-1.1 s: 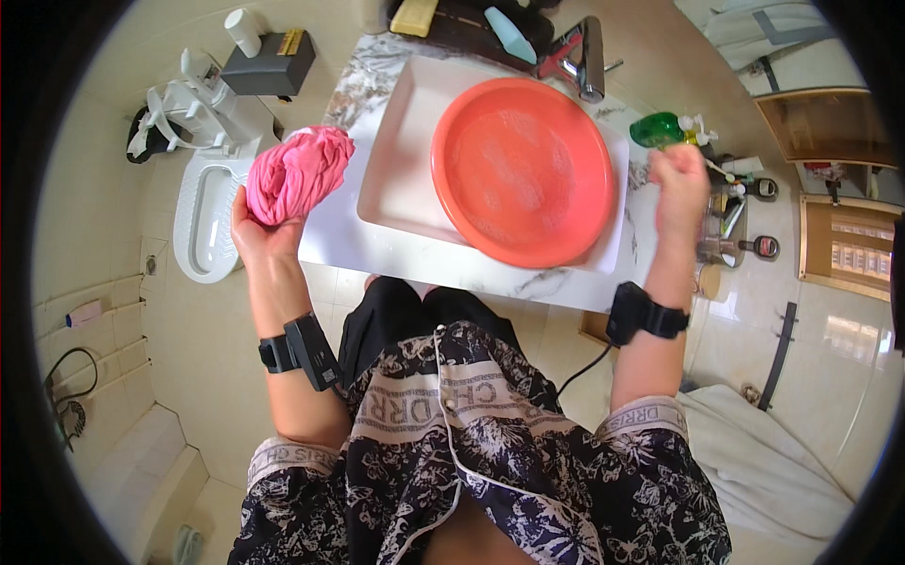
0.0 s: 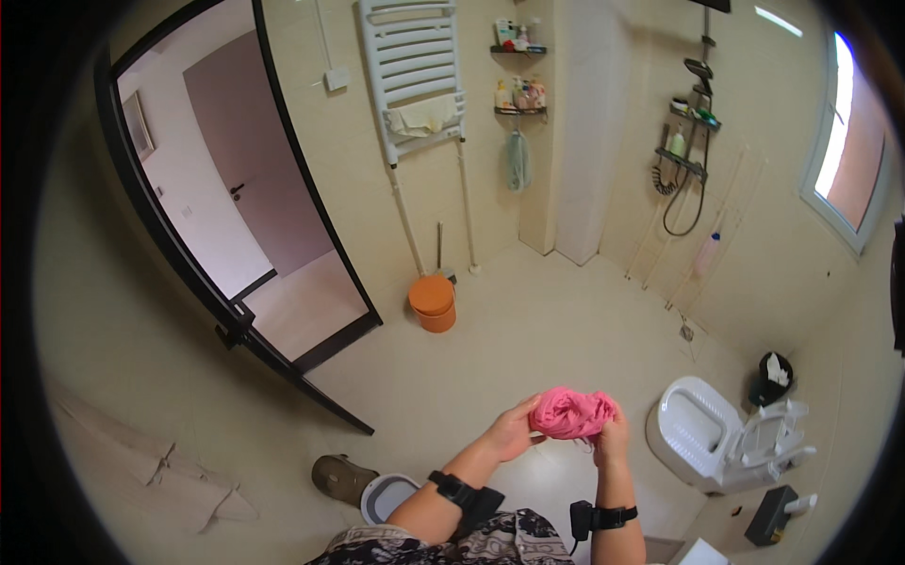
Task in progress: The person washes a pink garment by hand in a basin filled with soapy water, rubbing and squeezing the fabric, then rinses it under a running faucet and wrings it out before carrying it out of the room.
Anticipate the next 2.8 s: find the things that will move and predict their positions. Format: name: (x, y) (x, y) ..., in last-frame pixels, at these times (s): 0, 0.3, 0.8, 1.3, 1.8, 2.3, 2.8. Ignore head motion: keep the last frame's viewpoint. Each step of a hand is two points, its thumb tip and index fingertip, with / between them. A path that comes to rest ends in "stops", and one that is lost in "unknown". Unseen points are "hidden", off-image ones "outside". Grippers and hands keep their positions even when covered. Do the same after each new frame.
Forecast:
pink garment: (571, 414) (493, 357) (393, 287) (286, 294) (264, 270) (263, 262) (295, 217)
left hand: (536, 393)/(556, 397) (486, 380)/(472, 330) (386, 294)/(382, 282) (272, 301)/(275, 302) (253, 274)/(258, 275) (257, 260)/(256, 264) (296, 231)/(286, 225)
right hand: (594, 411)/(597, 395) (505, 351)/(501, 342) (403, 262)/(402, 259) (346, 167)/(339, 148) (281, 215)/(278, 215) (264, 253)/(265, 264) (296, 215)/(294, 211)

